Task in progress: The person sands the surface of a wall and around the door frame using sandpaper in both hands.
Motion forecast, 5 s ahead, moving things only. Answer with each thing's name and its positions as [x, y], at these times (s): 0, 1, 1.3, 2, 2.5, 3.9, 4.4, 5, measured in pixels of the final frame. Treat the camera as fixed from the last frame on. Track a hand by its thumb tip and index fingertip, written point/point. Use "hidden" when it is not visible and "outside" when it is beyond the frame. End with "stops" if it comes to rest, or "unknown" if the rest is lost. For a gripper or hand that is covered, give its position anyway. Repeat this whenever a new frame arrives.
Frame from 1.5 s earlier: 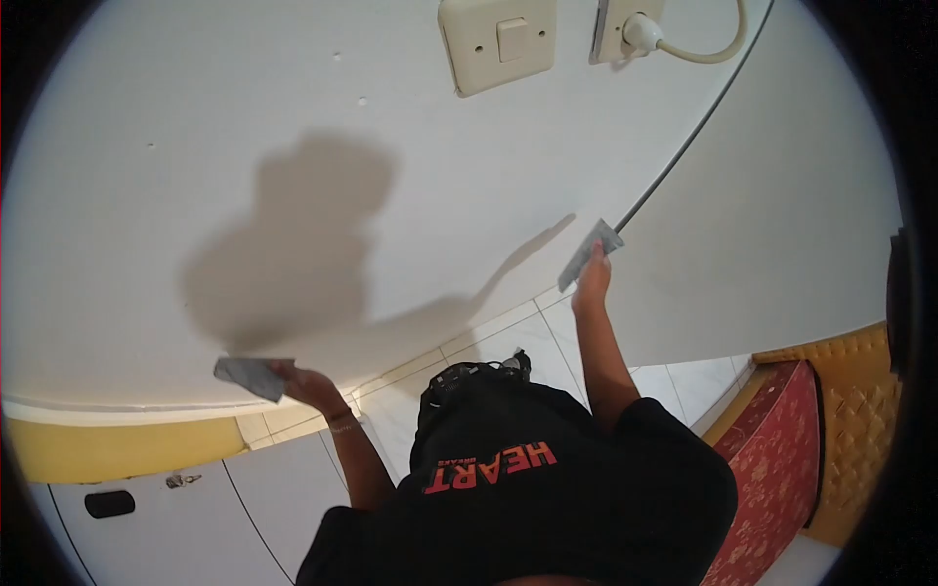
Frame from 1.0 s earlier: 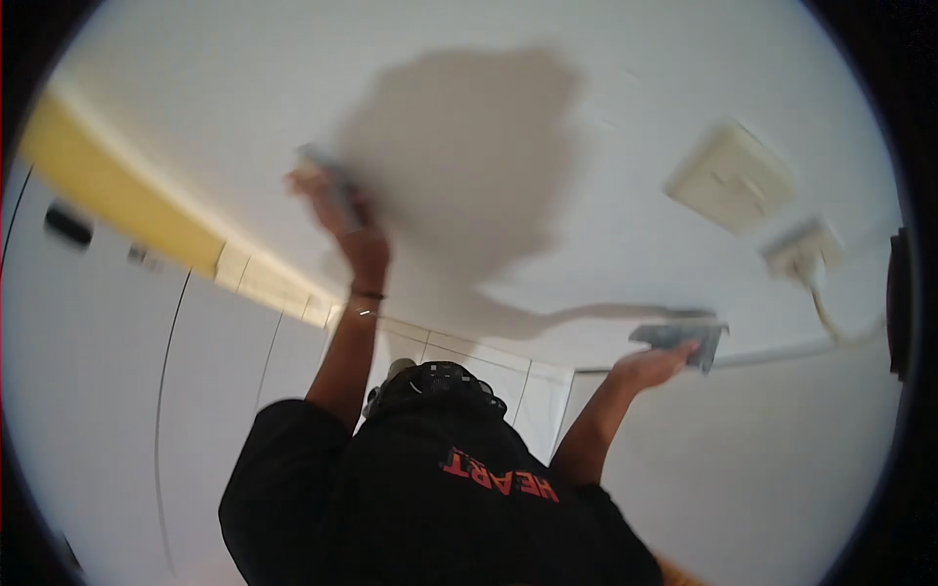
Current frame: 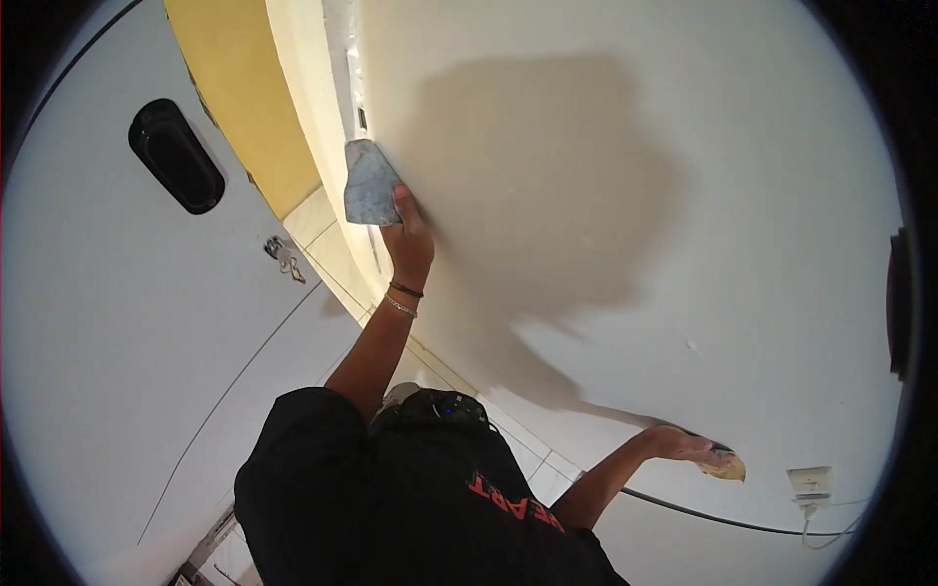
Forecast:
gray and yellow sandpaper sheet: [371, 183] [396, 29] [492, 40] [615, 65] outside hidden hidden hidden
gray and yellow sandpaper sheet: [718, 461] [720, 469] [720, 473] [741, 439] hidden hidden hidden hidden
left hand: [401, 189]/[407, 181] [434, 62]/[390, 11] [526, 71]/outside [617, 91]/[634, 1] unknown
right hand: [718, 443]/[731, 457] [723, 455]/[719, 454] [724, 455]/[717, 456] [725, 425]/[759, 430] unknown

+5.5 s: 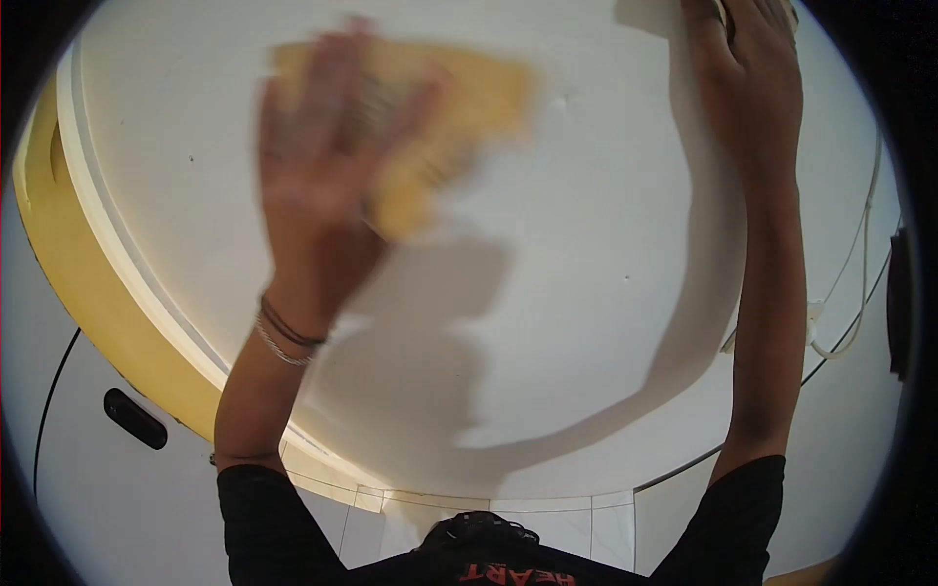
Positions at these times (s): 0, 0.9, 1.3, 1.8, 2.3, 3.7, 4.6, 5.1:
gray and yellow sandpaper sheet: [403, 125] [490, 231] [499, 267] [389, 397] [328, 416] [289, 402] [315, 405] [307, 409]
gray and yellow sandpaper sheet: [755, 18] hidden hidden [602, 385] [617, 388] [625, 406] [665, 409] [644, 406]
left hand: [390, 148]/[427, 74] [464, 225]/[490, 168] [462, 255]/[485, 209] [407, 393]/[358, 366] [339, 398]/[303, 390] [305, 392]/[296, 389] [343, 396]/[324, 383] [332, 391]/[325, 378]

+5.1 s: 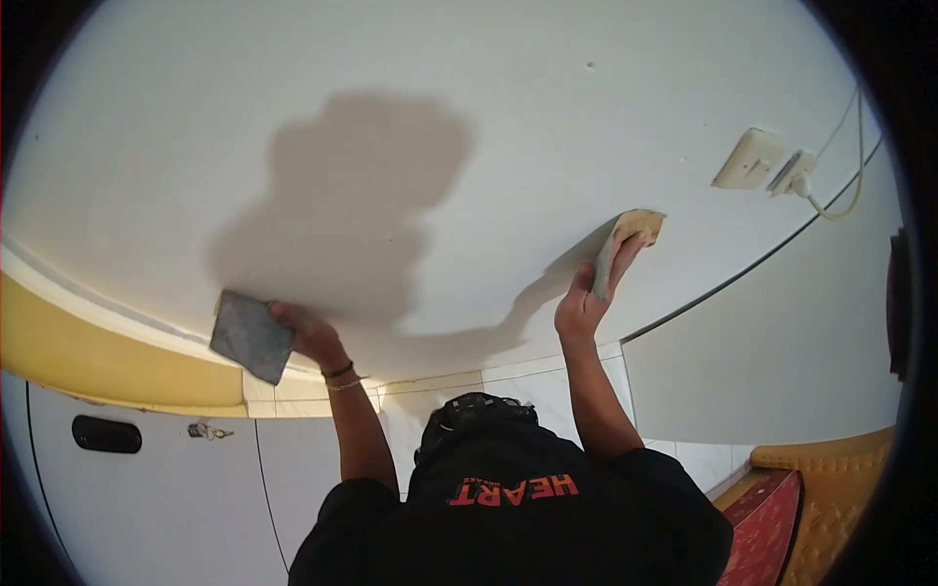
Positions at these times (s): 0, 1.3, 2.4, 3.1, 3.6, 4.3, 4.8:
gray and yellow sandpaper sheet: [252, 335] [196, 342] [267, 314] [219, 345] [226, 335] [248, 328] [222, 321]
gray and yellow sandpaper sheet: [626, 245] [614, 246] [633, 213] [677, 258] [672, 247] [611, 264] [640, 249]
left hand: [268, 306]/[262, 294] [244, 302]/[246, 313] [291, 293]/[265, 296] [256, 322]/[256, 318] [290, 310]/[254, 315] [275, 314]/[266, 312] [263, 304]/[269, 303]
right hand: [598, 256]/[631, 227] [591, 263]/[615, 237] [591, 232]/[637, 212] [646, 254]/[637, 252] [634, 247]/[629, 245] [581, 269]/[606, 254] [610, 256]/[628, 248]

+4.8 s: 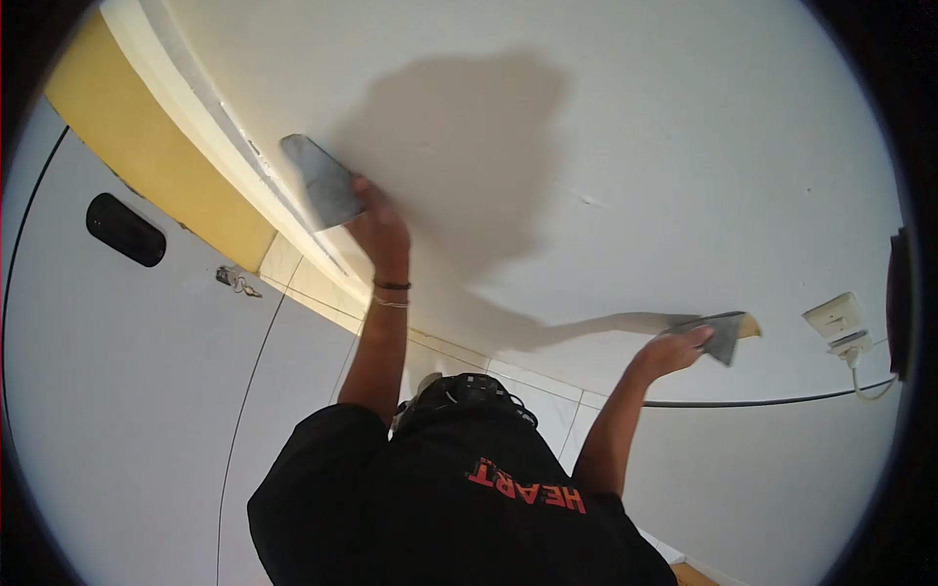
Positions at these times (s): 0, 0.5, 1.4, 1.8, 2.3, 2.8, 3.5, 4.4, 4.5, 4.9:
gray and yellow sandpaper sheet: [322, 182] [352, 178] [327, 201] [326, 153] [277, 163] [305, 155] [291, 156] [360, 141] [342, 143] [300, 123]
gray and yellow sandpaper sheet: [723, 333] [734, 308] [683, 300] [655, 290] [728, 330] [762, 333] [756, 320] [772, 267] [710, 258] [729, 260]
left hand: [379, 188]/[379, 192] [377, 186]/[353, 182] [340, 198]/[345, 198] [343, 160]/[352, 164] [348, 158]/[350, 166] [367, 157]/[373, 156] [355, 149]/[359, 148] [397, 144]/[359, 131] [407, 147]/[363, 134] [377, 124]/[355, 119]
right hand: [701, 324]/[710, 326] [699, 290]/[730, 312] [660, 295]/[707, 303] [640, 295]/[681, 286] [701, 315]/[723, 313] [728, 311]/[757, 315] [724, 310]/[759, 304] [724, 266]/[767, 250] [695, 264]/[736, 241] [706, 264]/[743, 239]

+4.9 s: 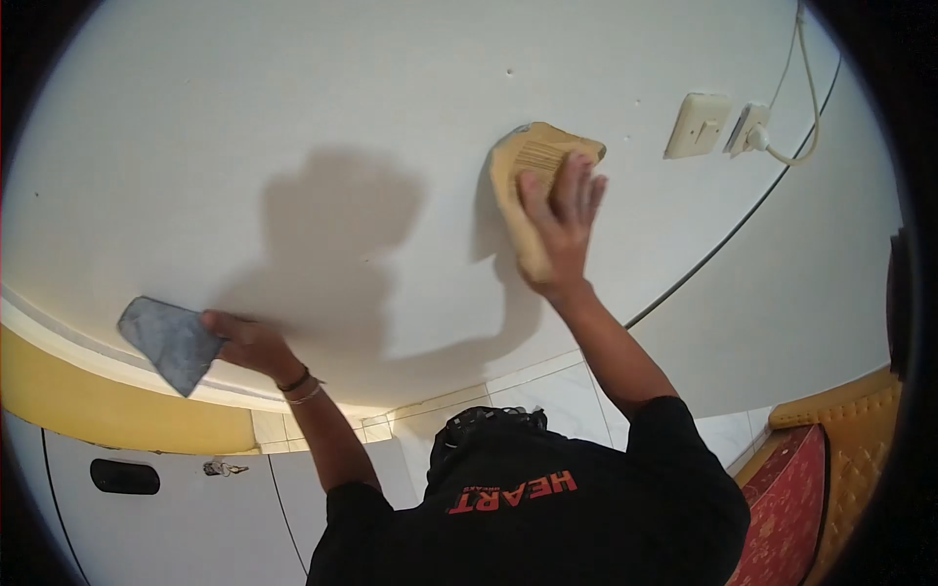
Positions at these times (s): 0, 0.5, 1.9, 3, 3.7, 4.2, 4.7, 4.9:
gray and yellow sandpaper sheet: [170, 341] [179, 333] [182, 329] [199, 225] [178, 308] [167, 339] [184, 379] [214, 367]
gray and yellow sandpaper sheet: [538, 183] [602, 135] [636, 136] [537, 22] [279, 36] [204, 188] hidden [128, 319]
left hand: [210, 311]/[204, 308] [215, 305]/[197, 309] [221, 290]/[202, 292] [231, 249]/[178, 234] [192, 296]/[160, 308] [187, 326]/[185, 321] [206, 353]/[211, 346] [221, 359]/[206, 364]
right hand: [524, 204]/[532, 156] [565, 174]/[586, 120] [580, 177]/[606, 132] [502, 125]/[504, 49] [334, 93]/[241, 63] [271, 138]/[196, 143] unknown

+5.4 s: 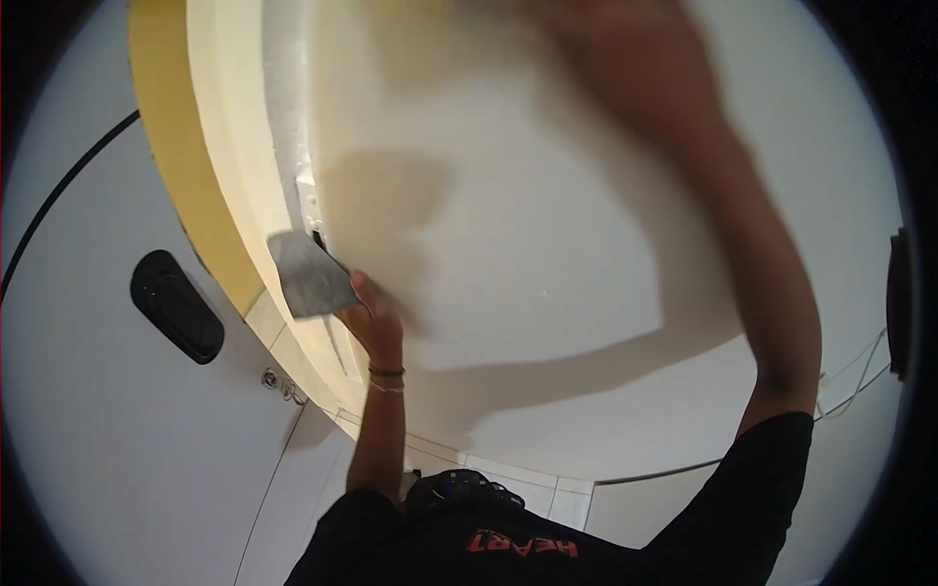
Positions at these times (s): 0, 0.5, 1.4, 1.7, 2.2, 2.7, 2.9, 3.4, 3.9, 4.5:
gray and yellow sandpaper sheet: [312, 274] [365, 78] [551, 400] [521, 411] [479, 415] [451, 411] [417, 378] [372, 376] [346, 368] [351, 358]
gray and yellow sandpaper sheet: [491, 9] [605, 271] [626, 416] [586, 434] [556, 439] [510, 429] [564, 413] [500, 428] [478, 425] [498, 420]
left hand: [359, 274]/[339, 265] [420, 144]/[344, 103] [552, 396]/[533, 406] [524, 402]/[509, 402] [485, 407]/[473, 403] [457, 406]/[450, 399] [418, 368]/[412, 372] [374, 371]/[366, 368] [348, 363]/[341, 359] [352, 355]/[344, 362]
right hand: [562, 8]/outside [784, 283]/[788, 236] [635, 415]/[618, 410] [599, 423]/[589, 421] [565, 428]/[560, 427] [517, 420]/[520, 419] [585, 401]/[573, 407] [508, 421]/[506, 422] [489, 418]/[491, 425] [505, 412]/[510, 416]

